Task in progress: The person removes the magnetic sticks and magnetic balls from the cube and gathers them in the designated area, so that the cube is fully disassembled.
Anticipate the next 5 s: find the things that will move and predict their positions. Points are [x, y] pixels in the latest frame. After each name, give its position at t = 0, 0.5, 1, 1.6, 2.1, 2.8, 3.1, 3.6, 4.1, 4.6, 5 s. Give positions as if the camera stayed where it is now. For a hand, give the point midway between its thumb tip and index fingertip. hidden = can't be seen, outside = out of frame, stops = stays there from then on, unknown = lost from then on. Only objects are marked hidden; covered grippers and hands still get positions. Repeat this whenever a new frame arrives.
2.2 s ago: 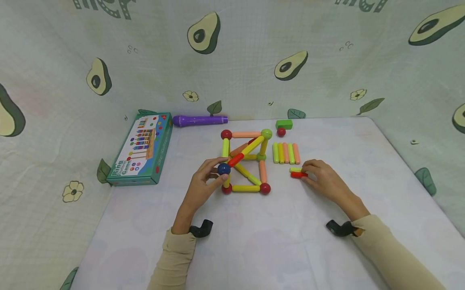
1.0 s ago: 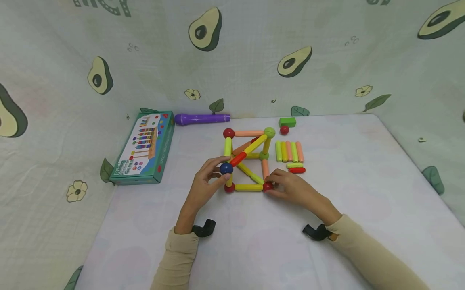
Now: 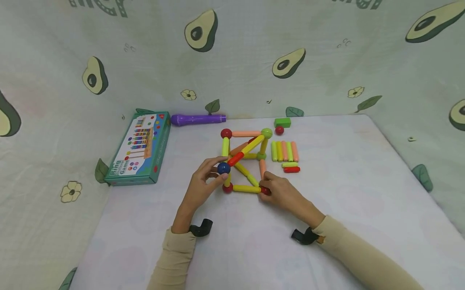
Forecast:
red magnetic ball: [265, 190] [266, 192] [277, 188] [297, 142] [293, 131] [290, 129] stops
right hand: [261, 194] [261, 196] [272, 191] [296, 143] [295, 131] [293, 131] [293, 130] [288, 136] [266, 175] [256, 190] [252, 181]

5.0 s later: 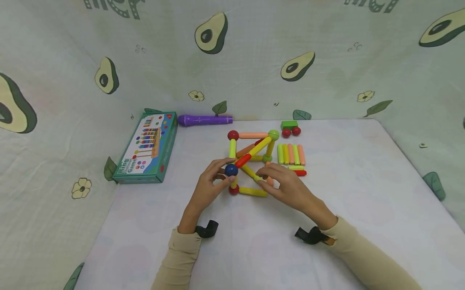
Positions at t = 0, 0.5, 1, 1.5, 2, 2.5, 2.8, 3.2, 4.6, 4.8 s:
blue magnetic ball: [231, 170] [232, 170] [236, 171] [236, 171] [236, 173] [264, 163] [290, 176] hidden [316, 155] [317, 143]
short red magnetic stick: [243, 160] [246, 158] hidden hidden hidden [255, 154] [286, 159] [301, 162] [299, 179] [299, 179]
right hand: [258, 183] [234, 175] [233, 173] [233, 172] [233, 176] [266, 166] [293, 167] [300, 170] [317, 154] [318, 143]

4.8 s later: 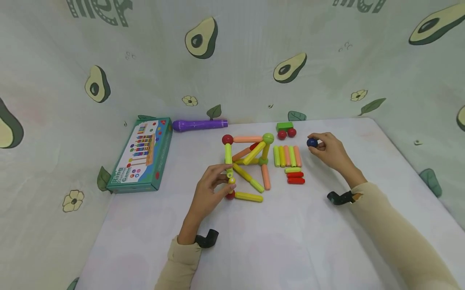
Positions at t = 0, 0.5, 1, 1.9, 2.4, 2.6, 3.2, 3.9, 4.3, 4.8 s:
blue magnetic ball: [312, 143] [305, 133] [301, 132] stops
long yellow magnetic stick: [254, 153] [254, 153] [254, 153] [254, 151] [258, 152] [261, 155] [285, 148] [308, 152] [302, 155] [300, 154]
right hand: [313, 144] [308, 132] [305, 131] [267, 147] [266, 144] [266, 144] [297, 146] [314, 154] [309, 163] [278, 177]

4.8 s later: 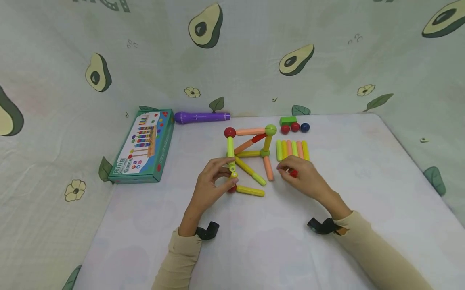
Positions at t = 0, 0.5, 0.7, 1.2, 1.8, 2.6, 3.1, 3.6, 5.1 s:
long yellow magnetic stick: [234, 176] [234, 177] [233, 176] [234, 178] [243, 177] [313, 146] stops
short lime green magnetic stick: [232, 167] [231, 168] [227, 168] [227, 168] [224, 167] [229, 170] [233, 166] [246, 159] [246, 159]
left hand: [236, 171] [237, 172] [236, 172] [235, 170] [233, 168] [234, 168] [233, 167] [220, 134] [229, 126]
right hand: [281, 172] [244, 192] [243, 192] [234, 188] [244, 186] [318, 150] [317, 153] [307, 157] [233, 143]

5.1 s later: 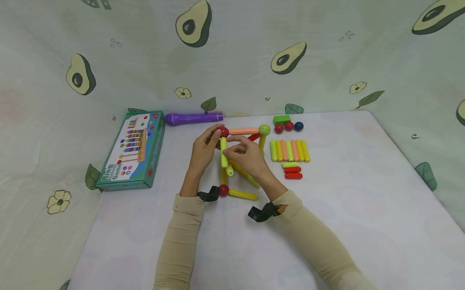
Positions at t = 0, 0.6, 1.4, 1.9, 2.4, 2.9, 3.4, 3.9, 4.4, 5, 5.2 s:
long lime green magnetic stick: [224, 151] [225, 150] [300, 141] [313, 148] stops
short lime green magnetic stick: [229, 170] [229, 170] [229, 170] [229, 170] [229, 170] [229, 170] [238, 170] [249, 171] [284, 174] [296, 179] [294, 180]
right hand: [226, 146] [228, 145] [303, 135] [317, 146] [307, 147] [245, 176] [235, 174] [246, 176] [282, 178] [296, 182] [295, 183]

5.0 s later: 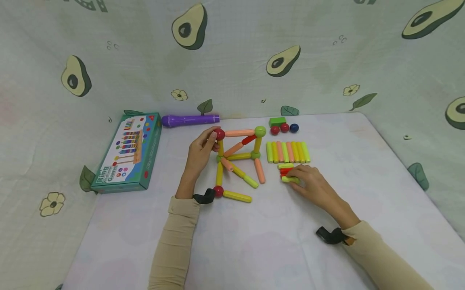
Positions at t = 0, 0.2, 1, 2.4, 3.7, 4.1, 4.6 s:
long peach magnetic stick: [227, 164] [227, 164] [227, 164] [262, 161] [317, 146] [314, 152] [310, 150]
right hand: [291, 183] [290, 183] [245, 173] [271, 165] [326, 149] [321, 156] [310, 152]

